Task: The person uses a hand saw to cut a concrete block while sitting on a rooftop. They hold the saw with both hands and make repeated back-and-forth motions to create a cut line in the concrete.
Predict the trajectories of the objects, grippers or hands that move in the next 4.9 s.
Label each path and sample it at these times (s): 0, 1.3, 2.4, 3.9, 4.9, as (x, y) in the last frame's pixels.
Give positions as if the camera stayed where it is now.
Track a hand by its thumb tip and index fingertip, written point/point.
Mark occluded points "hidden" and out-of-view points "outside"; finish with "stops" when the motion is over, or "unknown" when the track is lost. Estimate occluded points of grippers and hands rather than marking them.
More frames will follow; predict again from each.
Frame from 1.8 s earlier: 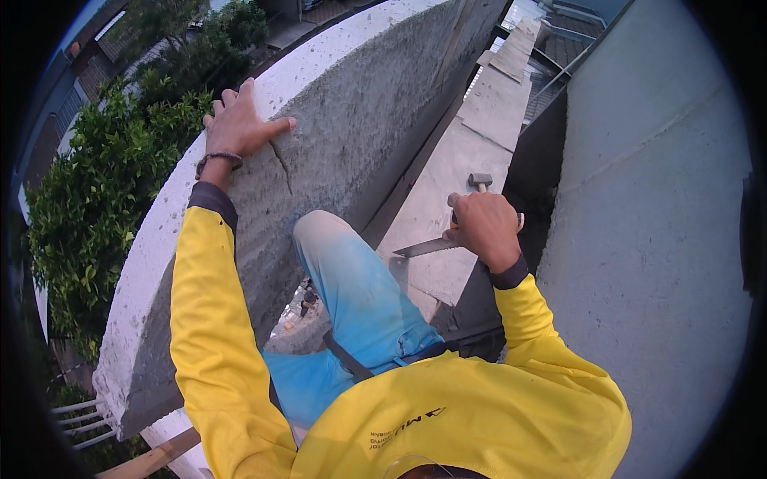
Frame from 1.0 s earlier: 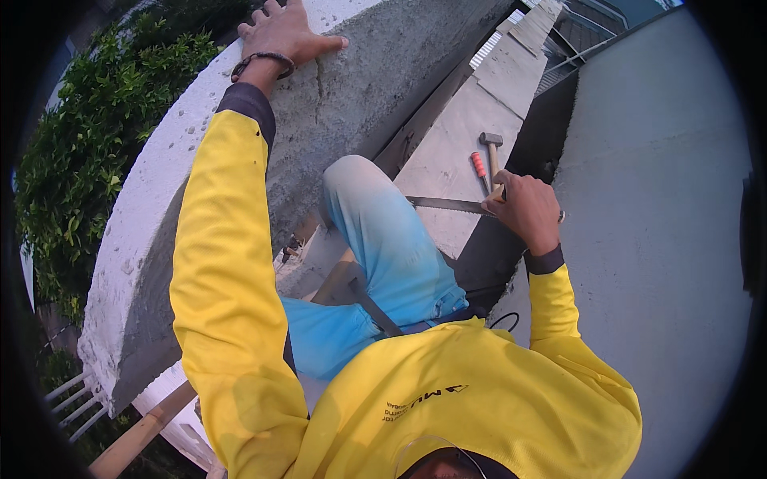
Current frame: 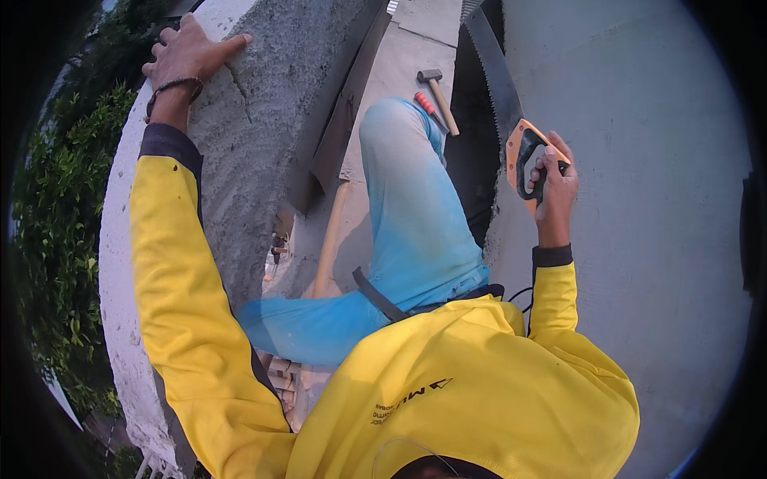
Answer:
hand saw with orange handle: (511, 120) (440, 39) stops
hammer with wooden handle: (439, 98) (439, 98) (433, 100) (451, 6) (443, 12)
chisel with red grip: (427, 107) (427, 107) hidden (449, 12) (439, 20)
left hand: (238, 44)/(188, 16) (220, 73)/(149, 58) (235, 69)/(162, 60) (210, 82)/(129, 86) (175, 136)/(105, 112)
right hand: (544, 146)/(546, 135) (441, 76)/(438, 65) (425, 121)/(428, 120) (449, 20)/(453, 15) (444, 37)/(444, 22)

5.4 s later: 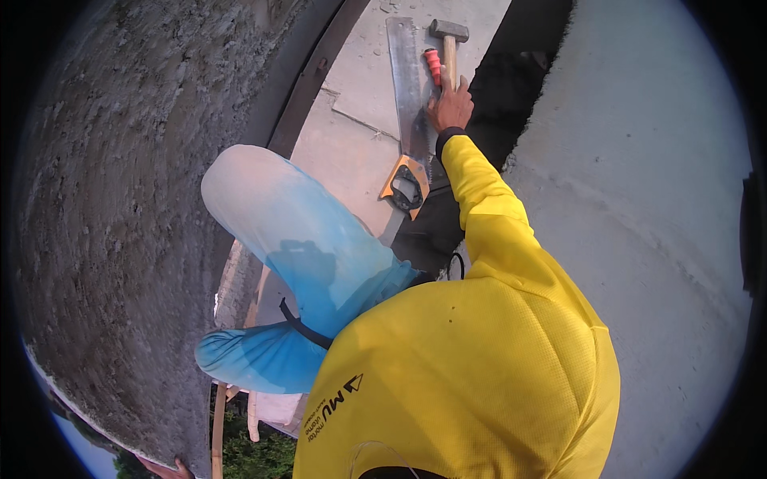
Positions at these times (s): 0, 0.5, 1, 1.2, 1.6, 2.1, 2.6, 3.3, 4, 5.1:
hand saw with orange handle: (411, 126) (413, 128) (414, 122) (413, 115) (428, 131) (453, 338) (98, 360) (96, 318) (121, 337) (130, 271)
hammer with wooden handle: (449, 54) (451, 85) stops
left hand: (175, 454)/(141, 460) (177, 454)/(140, 457) (171, 452)/(138, 452) (173, 451)/(136, 449) stops
right hand: (434, 99)/(443, 67) (402, 216)/(399, 192) (397, 202)/(402, 181) (394, 193)/(406, 175) (434, 184)/(443, 171) (456, 416)/(479, 375) (278, 444)/(215, 385) (261, 408)/(193, 338) (291, 403)/(246, 372) (269, 341)/(250, 306)

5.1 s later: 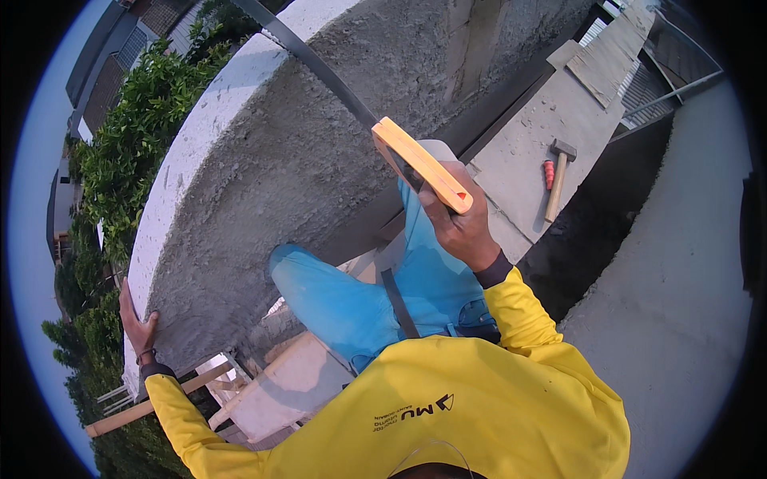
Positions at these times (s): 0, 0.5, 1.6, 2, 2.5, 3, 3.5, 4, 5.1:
hand saw with orange handle: (366, 117) (415, 152) (317, 54) (335, 72) (374, 128) (395, 139) (366, 109) (304, 58) (410, 149)
left hand: (156, 312)/(125, 278) (160, 311)/(126, 279) (305, 100)/(238, 56) (298, 100)/(235, 59) (289, 103)/(232, 62) stops
right hand: (419, 196)/(422, 173) (487, 257)/(489, 229) (452, 135)/(439, 122) (455, 162)/(451, 164) (479, 244)/(461, 175) (515, 284)/(496, 214) (473, 219)/(464, 169) (402, 128)/(400, 96) (541, 300)/(527, 211)

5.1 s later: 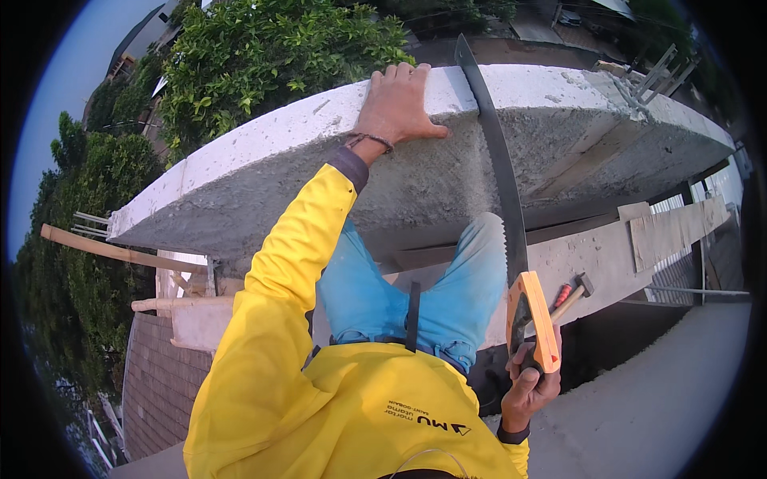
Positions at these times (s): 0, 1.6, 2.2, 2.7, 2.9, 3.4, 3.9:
hand saw with orange handle: (514, 228) (502, 199) (510, 218) (500, 165) (504, 222) (508, 202) (499, 175)
right hand: (534, 353)/(549, 303) (524, 284)/(540, 248) (529, 344)/(551, 304) (529, 266)/(545, 234) (527, 342)/(554, 288) (540, 327)/(561, 281) (538, 274)/(556, 238)

